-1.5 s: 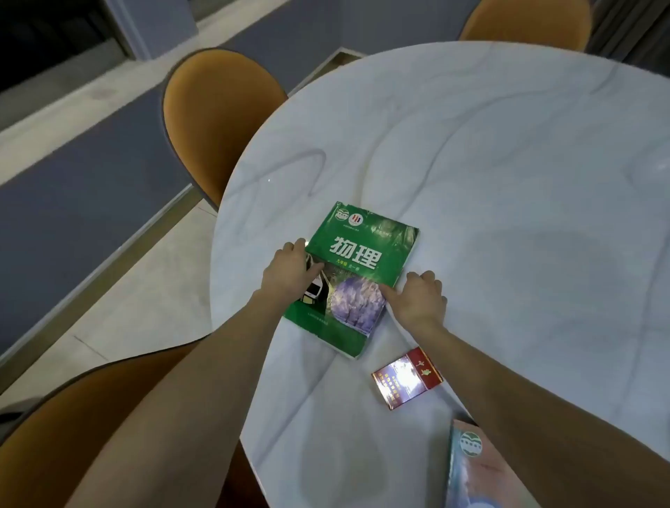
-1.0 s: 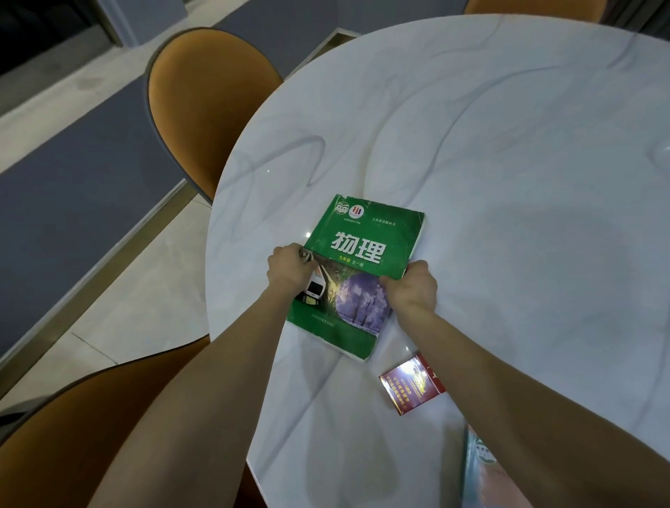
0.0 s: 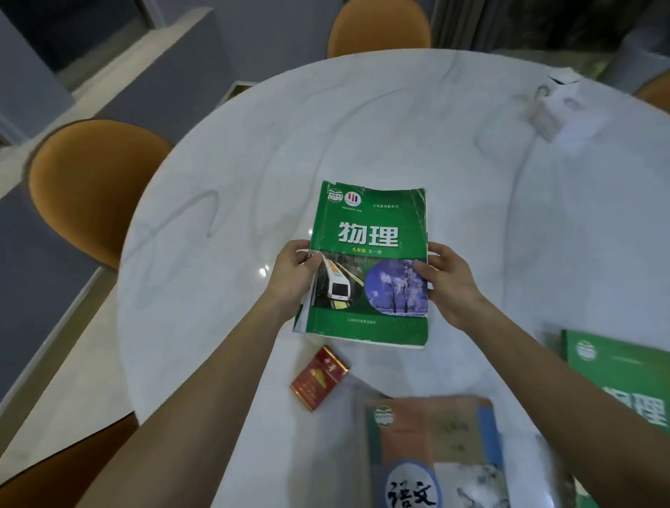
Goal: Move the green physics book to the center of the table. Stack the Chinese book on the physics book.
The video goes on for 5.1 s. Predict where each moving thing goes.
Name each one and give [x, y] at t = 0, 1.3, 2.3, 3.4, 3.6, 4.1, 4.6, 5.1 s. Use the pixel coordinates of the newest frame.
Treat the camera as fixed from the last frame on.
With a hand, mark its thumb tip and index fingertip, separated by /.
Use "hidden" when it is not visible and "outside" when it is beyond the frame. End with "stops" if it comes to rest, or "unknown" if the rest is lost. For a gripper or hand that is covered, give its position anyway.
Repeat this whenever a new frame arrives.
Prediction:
dark green physics book: [367, 264] [459, 285] [461, 286] [461, 286] [461, 286] [461, 286] [461, 286] hidden
Chinese textbook with painted cover: [437, 471] [437, 471] [437, 471] [432, 487] [436, 493] [463, 440] [468, 313] [458, 279]
left hand: [318, 255]/[317, 246] [416, 279]/[406, 277] [438, 376]/[423, 352] outside/[375, 487] outside/[378, 485] [410, 440]/[406, 413] [422, 299]/[416, 282] [420, 261]/[414, 253]
right hand: [419, 267]/[421, 250] [505, 286]/[502, 280] [515, 382]/[511, 358] outside outside [544, 466]/[555, 466] [535, 326]/[543, 326] [508, 284]/[510, 283]

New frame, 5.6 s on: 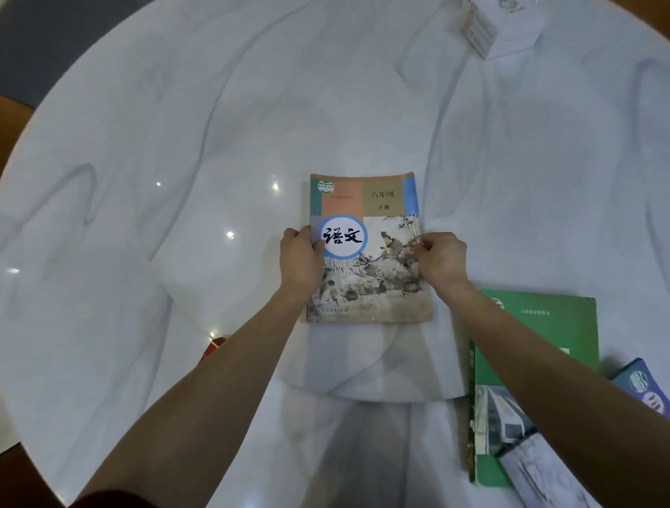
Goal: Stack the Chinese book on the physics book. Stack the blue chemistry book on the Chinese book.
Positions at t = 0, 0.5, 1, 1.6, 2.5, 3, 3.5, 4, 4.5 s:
blue chemistry book: [571, 471] [571, 471] [571, 471] [571, 471] [571, 471] [607, 477] [619, 479] [624, 465] [524, 353]
left hand: [314, 240]/[311, 247] [314, 240]/[310, 244] [314, 242]/[308, 237] [399, 325]/[393, 302] [606, 452]/[595, 421] [574, 437]/[562, 410] [581, 434]/[593, 425] [554, 410]/[568, 406] [448, 330]/[455, 323]
right hand: [419, 245]/[415, 259] [418, 246]/[419, 256] [427, 248]/[432, 251] [484, 333]/[483, 318] outside outside outside outside [599, 410]/[613, 395]

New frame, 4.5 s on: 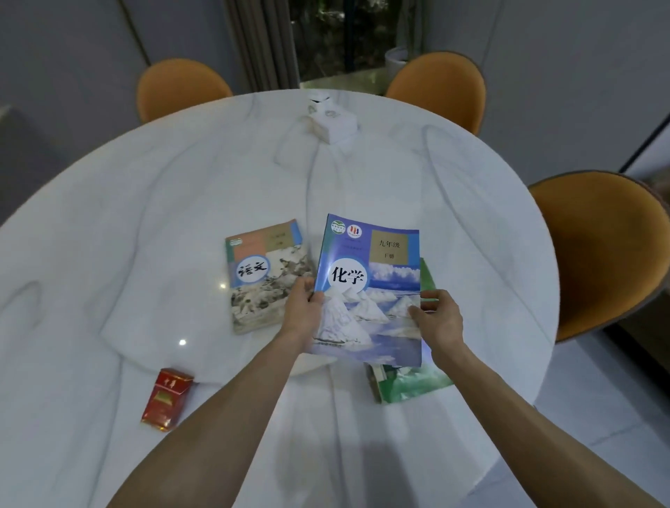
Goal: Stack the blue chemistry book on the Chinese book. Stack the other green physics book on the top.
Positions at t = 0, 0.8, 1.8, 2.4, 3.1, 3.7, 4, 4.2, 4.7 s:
blue chemistry book: [367, 291] [272, 257] [276, 273] [274, 273] [266, 272] stops
bright green physics book: [414, 375] [414, 375] [414, 375] [414, 375] [414, 375] [414, 375] [414, 375] [413, 324] [416, 321]
left hand: [318, 292]/[321, 286] [222, 268]/[222, 265] [230, 288]/[231, 292] [228, 280]/[222, 291] [295, 291]/[289, 287] [366, 328]/[362, 320] [375, 338]/[361, 333] [374, 340]/[362, 340] [367, 338]/[364, 332]
right hand: [413, 305]/[421, 296] [306, 251]/[311, 241] [307, 265]/[310, 265] [308, 265]/[312, 266] [340, 286]/[344, 278] [434, 313]/[437, 307] [441, 316]/[450, 309] [437, 320]/[443, 316] [445, 323]/[445, 322]

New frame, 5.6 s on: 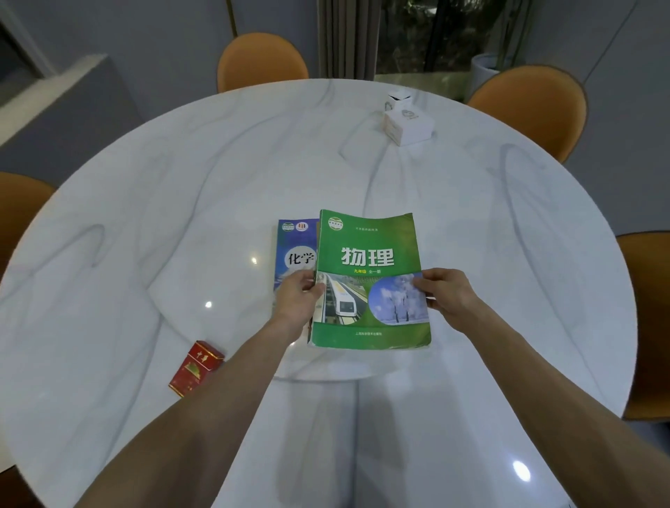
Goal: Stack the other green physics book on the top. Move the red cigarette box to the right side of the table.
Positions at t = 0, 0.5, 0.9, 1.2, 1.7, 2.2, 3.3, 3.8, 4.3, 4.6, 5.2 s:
bright green physics book: [370, 280] [329, 254] [323, 260] stops
red cigarette box: [196, 370] [196, 370] [196, 370] [196, 370] [196, 370] [196, 370] [196, 370] [203, 367] [209, 369] [207, 370] [283, 337]
left hand: [320, 286]/[320, 279] [284, 260]/[283, 256] [280, 264]/[279, 260] [280, 267]/[277, 269] [280, 273]/[274, 273] [273, 270]/[269, 277] [176, 374]/[186, 344] [172, 398]/[189, 345] [192, 398]/[197, 346] [200, 398]/[203, 354] [278, 369]/[272, 315]
right hand: [415, 283]/[411, 281] [368, 255]/[367, 255] [359, 260]/[358, 259] [360, 263]/[359, 264] [359, 263]/[359, 267] [362, 260]/[365, 264] [237, 358]/[244, 346] [207, 393]/[219, 379] [190, 394]/[203, 371] [201, 386]/[202, 368] [290, 348]/[291, 331]

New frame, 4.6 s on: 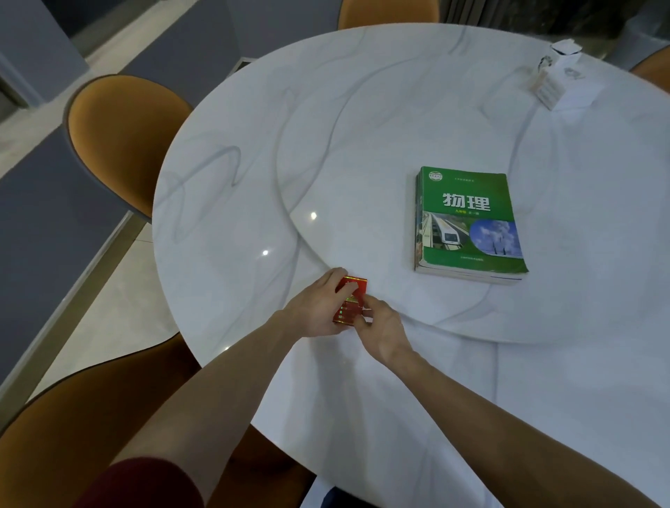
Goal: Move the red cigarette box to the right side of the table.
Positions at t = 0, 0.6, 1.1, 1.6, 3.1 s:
red cigarette box: [350, 301] [444, 285] [574, 311] outside outside
left hand: [352, 324]/[354, 284] [454, 313]/[450, 260] [601, 344]/[592, 289] outside outside
right hand: [359, 313]/[355, 297] [467, 296]/[464, 280] [616, 328]/[605, 311] outside outside

